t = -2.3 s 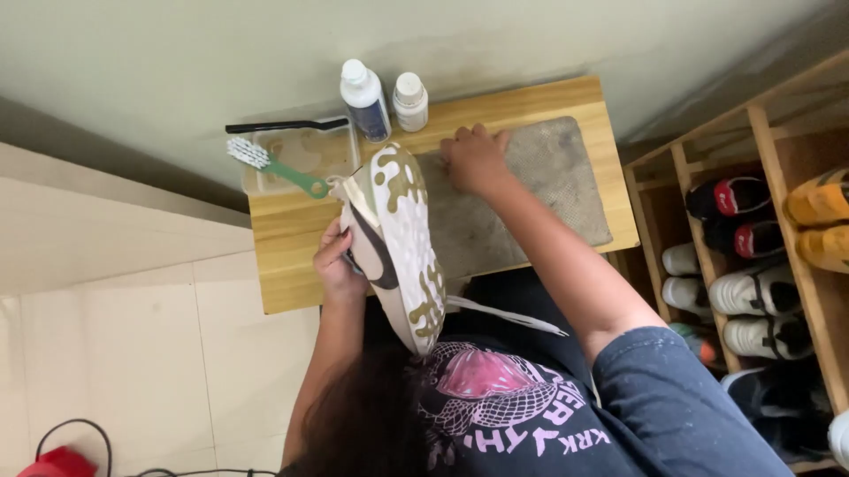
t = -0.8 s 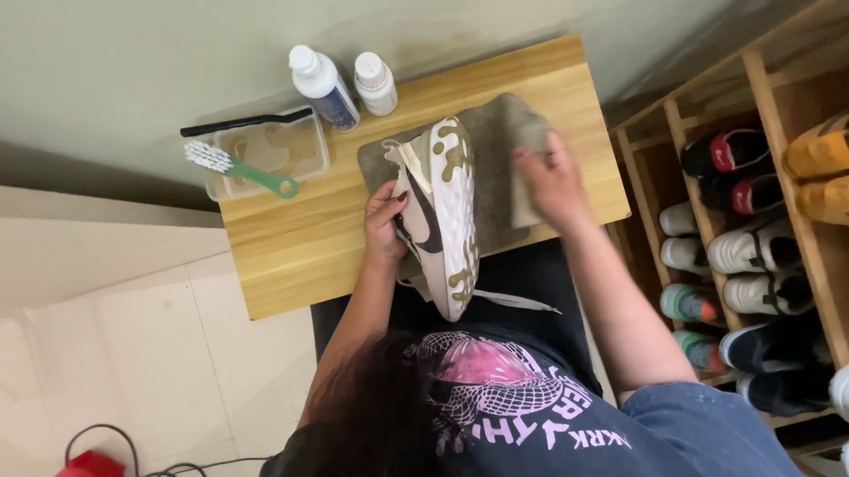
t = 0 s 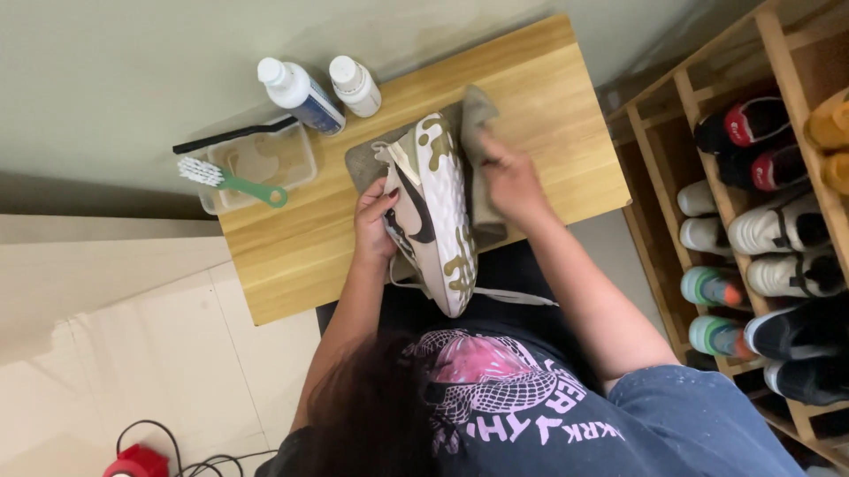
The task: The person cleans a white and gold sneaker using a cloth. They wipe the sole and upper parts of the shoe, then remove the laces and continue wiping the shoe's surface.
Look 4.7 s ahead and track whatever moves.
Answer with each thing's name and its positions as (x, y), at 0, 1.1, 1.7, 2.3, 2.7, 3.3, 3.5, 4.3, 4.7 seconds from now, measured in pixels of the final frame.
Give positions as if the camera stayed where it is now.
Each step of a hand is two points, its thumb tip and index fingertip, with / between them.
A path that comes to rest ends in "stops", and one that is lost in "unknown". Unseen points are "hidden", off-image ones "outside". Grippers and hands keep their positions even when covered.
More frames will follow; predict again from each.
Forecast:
gray-brown cleaning cloth: (475, 172) (468, 173) (491, 157) (465, 176) (482, 158) (502, 163) (502, 163) (487, 169) (475, 173)
right hand: (484, 166)/(470, 135) (483, 155)/(449, 128) (526, 131)/(515, 117) (439, 157)/(431, 157) (521, 109)/(522, 106) (565, 121)/(576, 101) (562, 141)/(573, 104) (531, 150)/(534, 146) (476, 158)/(497, 166)

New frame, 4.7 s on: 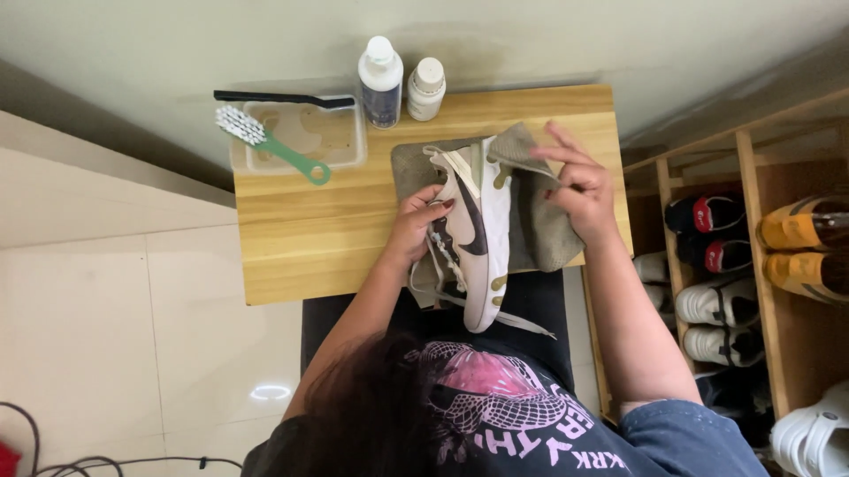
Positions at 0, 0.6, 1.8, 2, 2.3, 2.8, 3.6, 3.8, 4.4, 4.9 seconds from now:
gray-brown cleaning cloth: (525, 201) (528, 200) (518, 194) (521, 190) (512, 193) (500, 188) (496, 195) (502, 191) stops
right hand: (545, 188)/(561, 200) (592, 188)/(606, 199) (525, 183)/(522, 184) (550, 165)/(544, 163) (523, 177)/(514, 172) (508, 168)/(501, 166) (506, 169)/(498, 168) (518, 157)/(510, 163) (509, 162)/(502, 160) (519, 161)/(511, 164)

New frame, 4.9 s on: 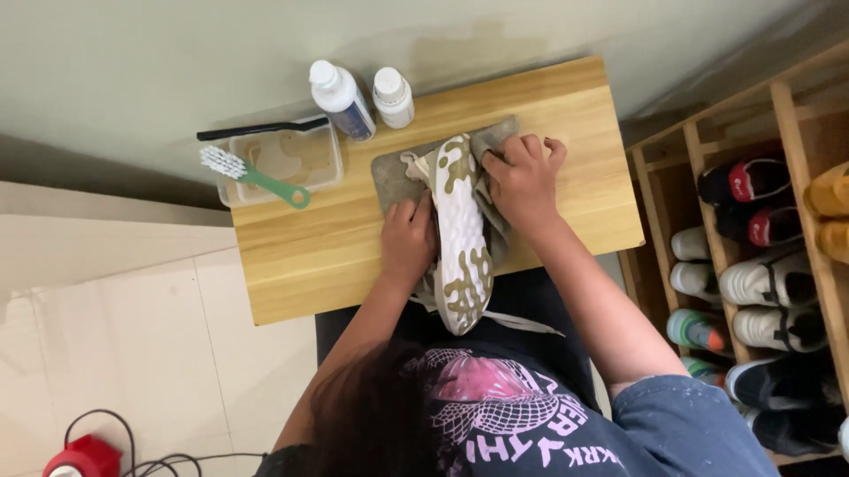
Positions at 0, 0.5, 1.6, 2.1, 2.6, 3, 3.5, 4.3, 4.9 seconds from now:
right hand: (495, 159)/(487, 162) (494, 160)/(484, 160) (497, 161)/(487, 171) (512, 172)/(503, 177) (519, 167)/(507, 171) (521, 180)/(509, 184) (509, 188)/(500, 195) (508, 187)/(504, 195) (517, 182)/(511, 193)

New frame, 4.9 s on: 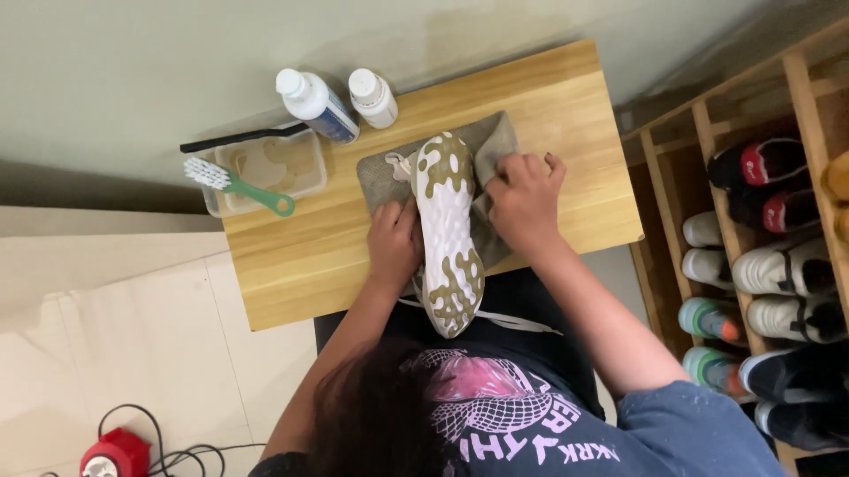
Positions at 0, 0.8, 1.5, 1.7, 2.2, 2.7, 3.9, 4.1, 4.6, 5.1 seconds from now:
gray-brown cleaning cloth: (483, 187) (478, 187) (494, 186) (495, 185) (494, 185) (494, 184) (482, 168) (477, 161) (480, 165) (484, 170)
right hand: (502, 182)/(497, 193) (489, 183)/(489, 188) (544, 222)/(561, 219) (560, 223)/(574, 237) (538, 227)/(599, 207) (550, 198)/(564, 223) (497, 187)/(492, 188) (484, 175)/(475, 172) (490, 177)/(486, 170) (504, 182)/(498, 178)

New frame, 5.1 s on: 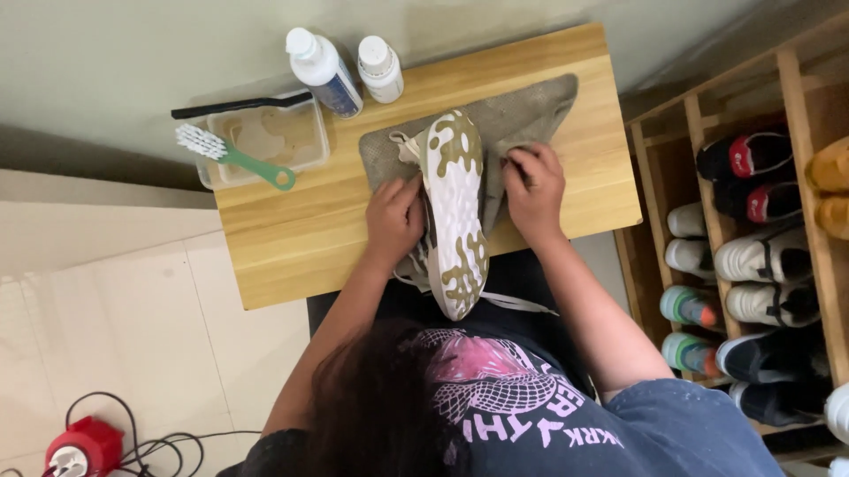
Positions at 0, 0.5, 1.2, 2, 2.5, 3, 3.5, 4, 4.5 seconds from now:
white and gold sneaker: (452, 213) (453, 217) (454, 217) (454, 216) (455, 216) (454, 216) (440, 209) (451, 202) (449, 190)
gray-brown cleaning cloth: (494, 148) (489, 129) (486, 131) (487, 131) (486, 130) (488, 128) (494, 144) (498, 152) (491, 141)
left hand: (416, 195)/(425, 179) (423, 196)/(432, 180) (423, 195)/(430, 183) (423, 193)/(431, 180) (425, 193)/(431, 181) (424, 193)/(432, 179) (403, 174)/(416, 152) (444, 218)/(435, 181) (441, 217)/(444, 188)
right hand: (513, 161)/(508, 156) (488, 154)/(482, 151) (490, 158)/(485, 148) (490, 162)/(479, 154) (486, 163)/(476, 144) (489, 170)/(484, 144) (504, 186)/(494, 156) (505, 154)/(516, 142) (502, 143)/(492, 141)

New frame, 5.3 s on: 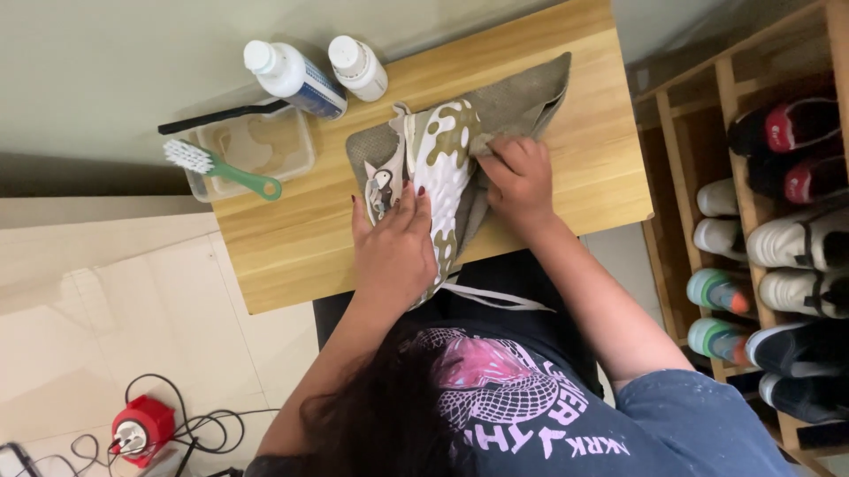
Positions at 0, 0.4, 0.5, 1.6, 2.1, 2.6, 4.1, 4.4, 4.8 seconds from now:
right hand: (493, 156)/(482, 159) (489, 162)/(479, 160) (494, 176)/(481, 172) (501, 165)/(488, 142) (481, 176)/(470, 157) (487, 184)/(474, 163) (494, 164)/(493, 128) (494, 170)/(483, 147) (487, 153)/(482, 124)

